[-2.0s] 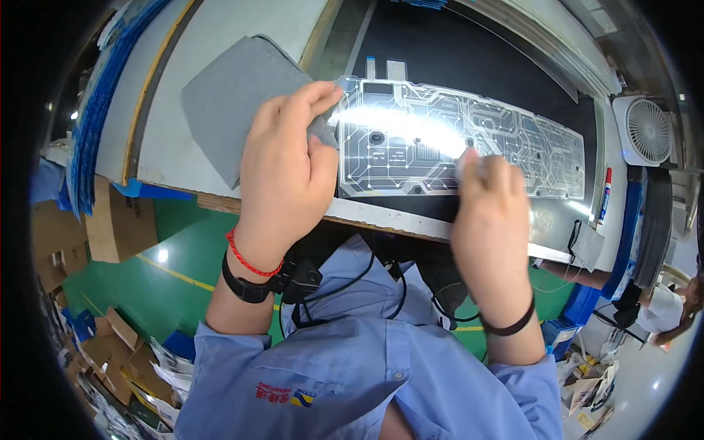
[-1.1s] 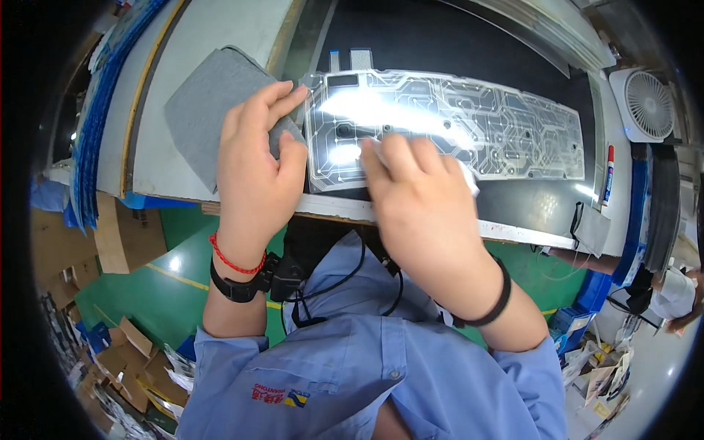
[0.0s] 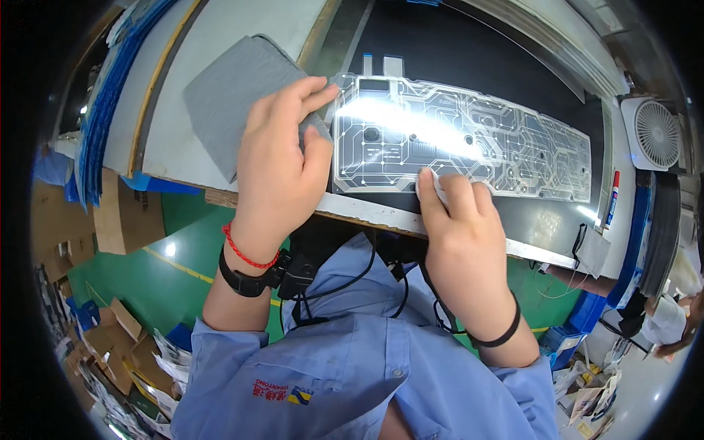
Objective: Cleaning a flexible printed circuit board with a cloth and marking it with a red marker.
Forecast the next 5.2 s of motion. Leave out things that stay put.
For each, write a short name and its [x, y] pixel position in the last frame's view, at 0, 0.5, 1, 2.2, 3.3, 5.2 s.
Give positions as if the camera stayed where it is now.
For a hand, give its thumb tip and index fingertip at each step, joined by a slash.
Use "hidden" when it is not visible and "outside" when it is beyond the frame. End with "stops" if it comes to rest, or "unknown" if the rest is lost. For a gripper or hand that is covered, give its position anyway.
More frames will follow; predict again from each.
transparent flexible circuit sheet: [484, 143] [483, 144] [483, 146] [501, 162] [450, 160] [461, 157]
white wiping cloth: [436, 180] [491, 225] [557, 187] [570, 215] [533, 248] [566, 224]
left hand: [307, 130]/[320, 84] [316, 121]/[314, 87] [316, 117]/[310, 87] [420, 217]/[438, 99] [433, 228]/[448, 109] [446, 229]/[475, 113]
right hand: [433, 221]/[427, 175] [423, 225]/[423, 180] [549, 205]/[555, 183] [565, 237]/[570, 203] [484, 238]/[493, 196] [556, 236]/[564, 209]

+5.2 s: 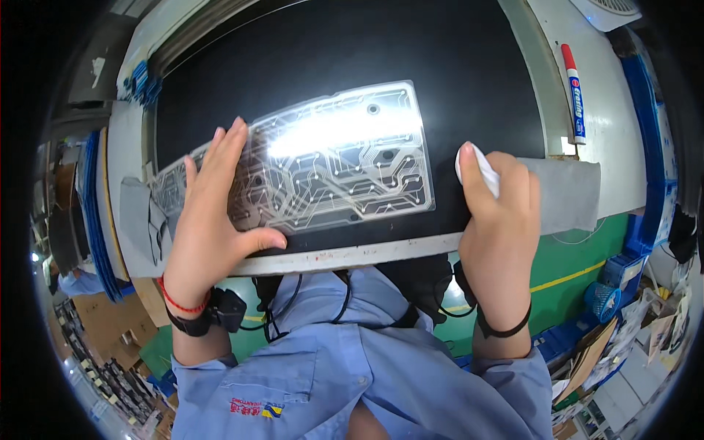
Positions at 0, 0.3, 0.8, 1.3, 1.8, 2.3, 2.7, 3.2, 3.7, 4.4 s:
transparent flexible circuit sheet: [264, 174] [264, 174] [264, 174] [264, 174] [264, 174] [264, 174] [264, 174] [264, 182] [272, 184] [265, 192]
white wiping cloth: [482, 170] [464, 160] [377, 179] [468, 219] [397, 190] [425, 191] [459, 206] [486, 186] [370, 203] [320, 213]
left hand: [284, 253]/[239, 135] [279, 238]/[248, 129] unknown
right hand: [475, 194]/[463, 151] [482, 195]/[465, 156] [394, 230]/[377, 192] [382, 232]/[385, 215] [399, 244]/[403, 227] [413, 239]/[411, 207] [453, 242]/[443, 207] [483, 222]/[465, 185] [369, 256]/[357, 231] [338, 270]/[337, 254]

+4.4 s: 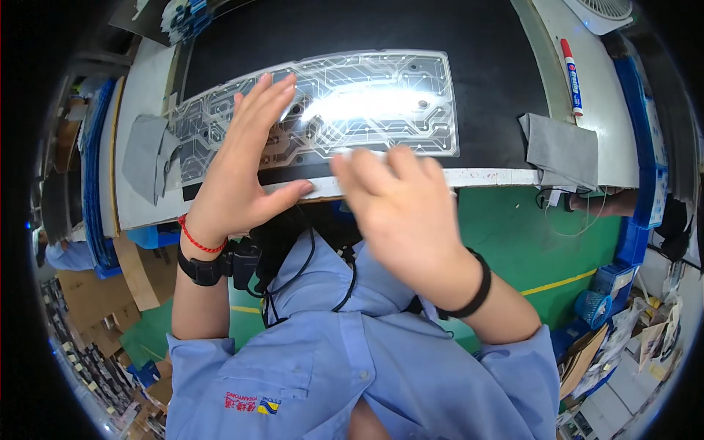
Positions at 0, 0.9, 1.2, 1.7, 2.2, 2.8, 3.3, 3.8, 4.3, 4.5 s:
transparent flexible circuit sheet: [303, 114] [308, 108] [308, 110] [306, 107] [307, 142] [190, 45] [283, 68] [275, 62] stops
white wiping cloth: [345, 155] [490, 152] [442, 137] [433, 123] [514, 188] [549, 78] stops
left hand: [301, 182]/[297, 90] [289, 177]/[303, 109] [280, 174]/[297, 109] [291, 183]/[296, 115] [290, 205]/[303, 165] [67, 132]/[72, 94] [179, 105]/[179, 81] [181, 114]/[180, 92] stops
right hand: [364, 200]/[365, 184] [496, 176]/[488, 139] [456, 174]/[453, 136] [454, 158]/[449, 131] [518, 204]/[512, 172] [528, 123]/[548, 76] [488, 76]/[481, 52] [491, 85]/[497, 56] [498, 85]/[505, 58] [499, 86]/[505, 59]

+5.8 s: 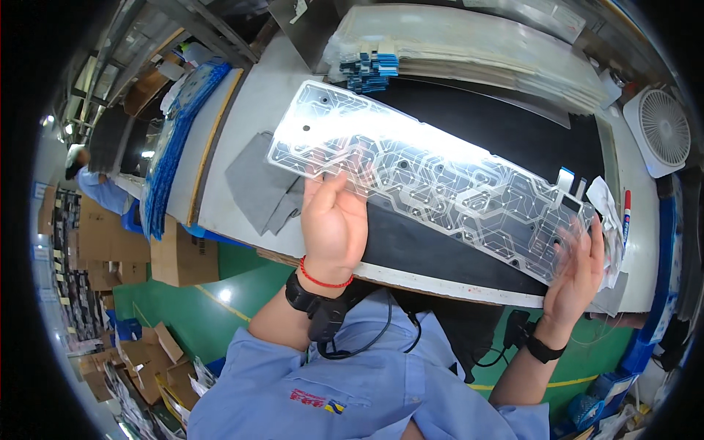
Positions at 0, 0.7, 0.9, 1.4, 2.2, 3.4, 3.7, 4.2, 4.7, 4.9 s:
transparent flexible circuit sheet: [424, 179] [441, 182] [446, 185] [445, 193] [442, 190] [436, 247] [442, 239] [439, 252] [430, 217] [424, 218]
left hand: [340, 173]/[327, 135] [323, 170]/[326, 141] [318, 167]/[325, 140] [316, 166]/[325, 141] [322, 172]/[324, 142] [299, 172]/[310, 164] [301, 174]/[298, 167] [302, 167]/[315, 165] [339, 189]/[312, 149] [441, 247]/[455, 216]
right hand: [584, 239]/[591, 217] [581, 239]/[588, 215] [584, 239]/[587, 214] [582, 240]/[587, 214] [576, 241]/[590, 215] [570, 287]/[582, 295] [577, 276]/[580, 294] [599, 273]/[618, 258] [566, 261]/[580, 237] [560, 260]/[571, 238]

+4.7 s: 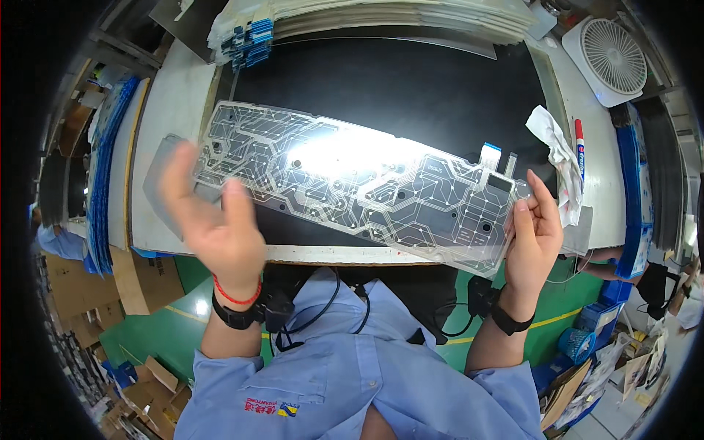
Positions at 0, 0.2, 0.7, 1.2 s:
left hand: [229, 175]/[188, 142] [358, 212]/[366, 173] [374, 216]/[380, 169] [346, 214]/[344, 180]

